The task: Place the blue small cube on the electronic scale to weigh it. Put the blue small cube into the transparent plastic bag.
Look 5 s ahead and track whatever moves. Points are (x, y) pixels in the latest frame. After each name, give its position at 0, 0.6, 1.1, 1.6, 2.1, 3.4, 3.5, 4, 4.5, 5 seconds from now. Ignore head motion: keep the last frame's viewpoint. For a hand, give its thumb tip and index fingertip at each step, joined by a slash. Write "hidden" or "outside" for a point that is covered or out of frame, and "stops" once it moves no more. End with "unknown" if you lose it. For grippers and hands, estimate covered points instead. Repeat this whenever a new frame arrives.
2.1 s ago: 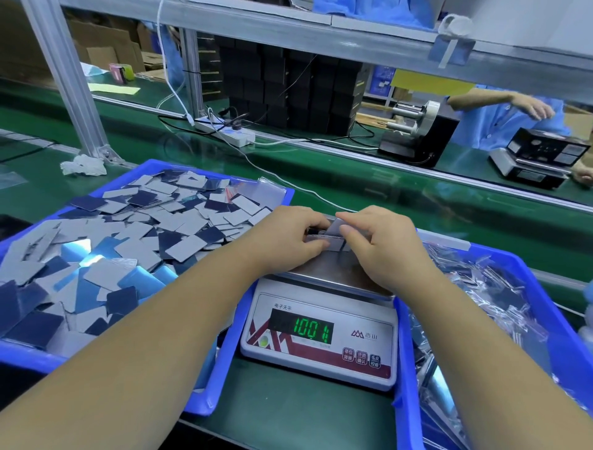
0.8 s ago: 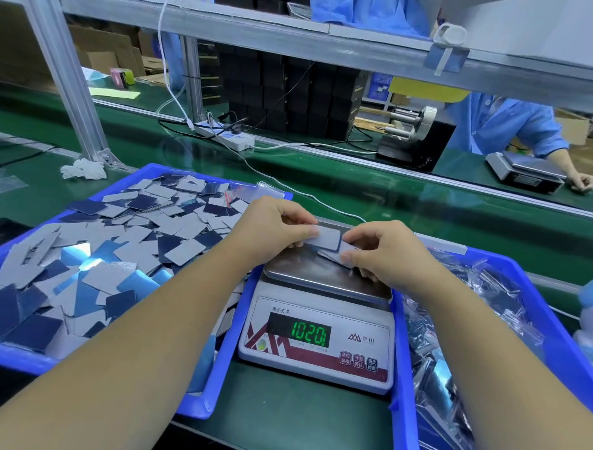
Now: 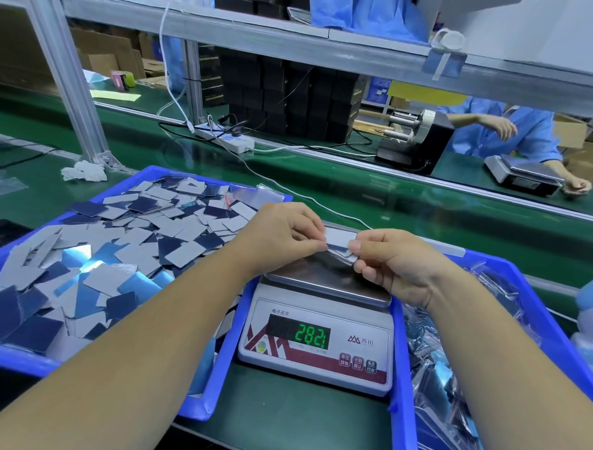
stack of small blue and grey plates: (340, 245) (327, 241) (338, 243) (338, 239) (338, 242) (325, 248) (325, 248) (328, 238) (338, 215) (354, 206)
small transparent plastic bag: hidden hidden hidden hidden hidden (269, 198) (269, 197) (293, 190) (312, 197) (338, 182)
left hand: (324, 243)/(325, 242) (316, 233)/(309, 227) (304, 236)/(327, 232) (305, 233)/(340, 216) (323, 259)/(354, 206) (258, 221)/(266, 222) (257, 219)/(261, 219) (284, 179)/(287, 184) (295, 166)/(317, 192) (335, 209)/(334, 206)
right hand: (345, 248)/(350, 243) (330, 259)/(333, 248) (347, 247)/(350, 242) (345, 249)/(343, 237) (331, 250)/(323, 237) (327, 255)/(318, 249) (327, 255)/(319, 249) (329, 246)/(326, 244) (337, 221)/(328, 212) (348, 214)/(352, 201)

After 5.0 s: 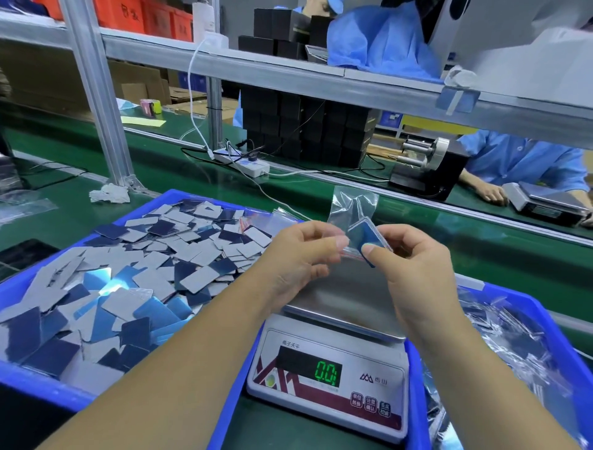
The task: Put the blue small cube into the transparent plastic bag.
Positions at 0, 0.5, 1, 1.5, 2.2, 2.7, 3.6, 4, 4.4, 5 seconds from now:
stack of small blue and grey plates: (368, 239) (367, 240) (376, 241) (366, 247) (352, 253) (357, 247) (351, 251) (341, 237) (333, 232) (339, 249)
small transparent plastic bag: (352, 215) (329, 225) (308, 226) (315, 237) (315, 232) (323, 235) (326, 241) (324, 227) (325, 224) (341, 241)
left hand: (349, 242)/(347, 239) (350, 271)/(353, 262) (348, 239)/(326, 263) (337, 237)/(323, 255) (332, 218)/(325, 249) (338, 216)/(336, 245) (350, 257)/(347, 248) (352, 248)/(341, 242) (348, 247)/(347, 237) (353, 255)/(363, 243)
right hand: (362, 247)/(366, 234) (362, 252)/(363, 233) (371, 250)/(372, 234) (361, 257)/(361, 242) (348, 263)/(346, 247) (351, 255)/(355, 244) (346, 259)/(362, 238) (352, 254)/(360, 247) (349, 249)/(352, 248) (360, 239)/(363, 245)

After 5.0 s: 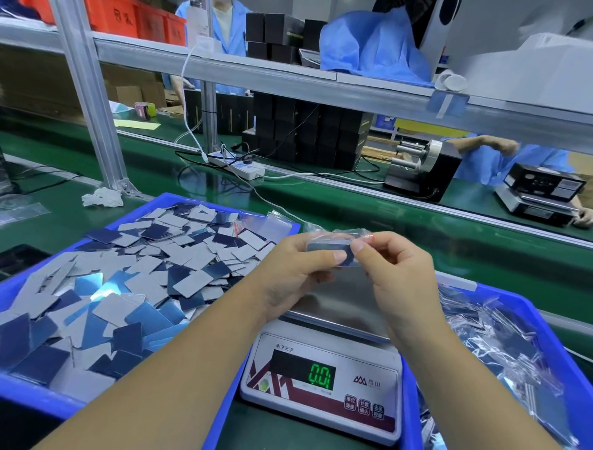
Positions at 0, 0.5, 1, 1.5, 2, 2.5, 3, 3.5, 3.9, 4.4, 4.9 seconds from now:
stack of small blue and grey plates: (332, 251) (335, 281) (343, 280) (341, 280) (345, 283) (343, 290) (344, 285) (346, 289) (344, 286) (344, 291) (343, 292)
small transparent plastic bag: (334, 244) (337, 276) (342, 275) (341, 274) (345, 277) (341, 283) (344, 279) (345, 282) (343, 281) (341, 287) (343, 288)
left hand: (346, 258)/(355, 245) (339, 271)/(354, 249) (331, 254)/(338, 251) (328, 249)/(329, 250) (341, 255)/(342, 258) (346, 260)/(344, 262) (345, 256)/(345, 259) (339, 258)/(338, 259) (338, 255)/(333, 251) (314, 236)/(315, 246) (318, 245)/(329, 250)
right hand: (353, 242)/(355, 248) (340, 265)/(339, 260) (362, 257)/(357, 242) (363, 253)/(369, 237) (360, 258)/(366, 244) (351, 259)/(359, 244) (357, 259)/(371, 245) (356, 258)/(372, 251) (357, 258)/(362, 252) (354, 267)/(350, 266) (329, 271)/(350, 257)

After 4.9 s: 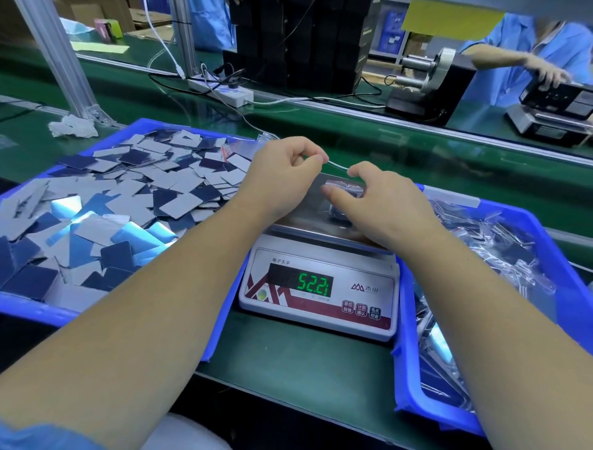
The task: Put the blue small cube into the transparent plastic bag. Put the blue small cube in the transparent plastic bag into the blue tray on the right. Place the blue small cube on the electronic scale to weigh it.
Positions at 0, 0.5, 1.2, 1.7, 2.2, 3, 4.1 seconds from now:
stack of small blue and grey plates: (341, 208) (342, 202) (426, 222) hidden hidden hidden hidden
small transparent plastic bag: (341, 203) (342, 199) (426, 216) hidden hidden hidden hidden
bunch of small grey and blue plates: hidden hidden hidden hidden (208, 194) (200, 183) (204, 119)
left hand: (314, 155)/(325, 161) (331, 161)/(335, 170) (326, 166)/(330, 177) (205, 127)/(215, 145) (156, 120)/(173, 129) (157, 114)/(171, 120) (201, 137)/(186, 94)
right hand: (326, 184)/(348, 172) (333, 206)/(347, 199) (450, 204)/(430, 204) (303, 188)/(291, 199) (214, 206)/(191, 186) (198, 186)/(189, 181) (210, 135)/(208, 123)

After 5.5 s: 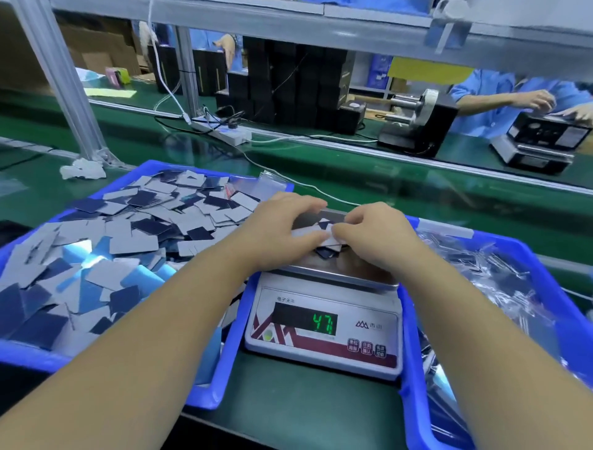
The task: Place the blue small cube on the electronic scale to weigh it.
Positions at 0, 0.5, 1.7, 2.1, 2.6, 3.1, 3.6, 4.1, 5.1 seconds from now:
small light grey plate: hidden (300, 235) (300, 235) (300, 235) (307, 235) (293, 226) (266, 213) hidden hidden
left hand: (325, 228)/(326, 200) (290, 209)/(301, 210) (231, 232)/(232, 223) (272, 217)/(271, 221) (317, 234)/(306, 230) (298, 210)/(300, 211) (265, 196)/(270, 202) (255, 214)/(262, 216) (339, 236)/(316, 216)
right hand: (336, 227)/(349, 240) (353, 216)/(350, 225) (347, 224)/(339, 231) (347, 223)/(339, 230) (346, 220)/(341, 221) (331, 224)/(327, 213) (319, 234)/(317, 221) (338, 224)/(338, 221) (331, 237)/(343, 223)

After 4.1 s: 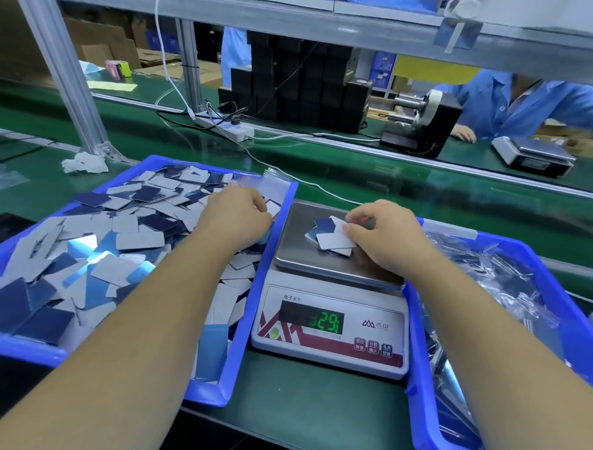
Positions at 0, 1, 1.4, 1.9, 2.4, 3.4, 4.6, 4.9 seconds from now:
bunch of small grey and blue plates: (331, 236) (331, 234) (336, 235) (344, 233) (347, 218) (346, 224) (344, 223) (338, 227)
small blue plate: hidden hidden (327, 227) (341, 221) (344, 207) hidden (347, 210) (342, 212)
left hand: (261, 212)/(268, 214) (347, 235)/(321, 214) (346, 247)/(328, 229) (340, 254)/(337, 214) (349, 232)/(353, 201) (337, 215)/(347, 201) (326, 233)/(348, 213) (332, 232)/(344, 201)
right hand: (345, 223)/(344, 220) (338, 236)/(349, 223) (336, 246)/(350, 240) (337, 244)/(356, 230) (341, 234)/(357, 233) (336, 228)/(344, 226) (326, 233)/(338, 222) (342, 218)/(343, 217)

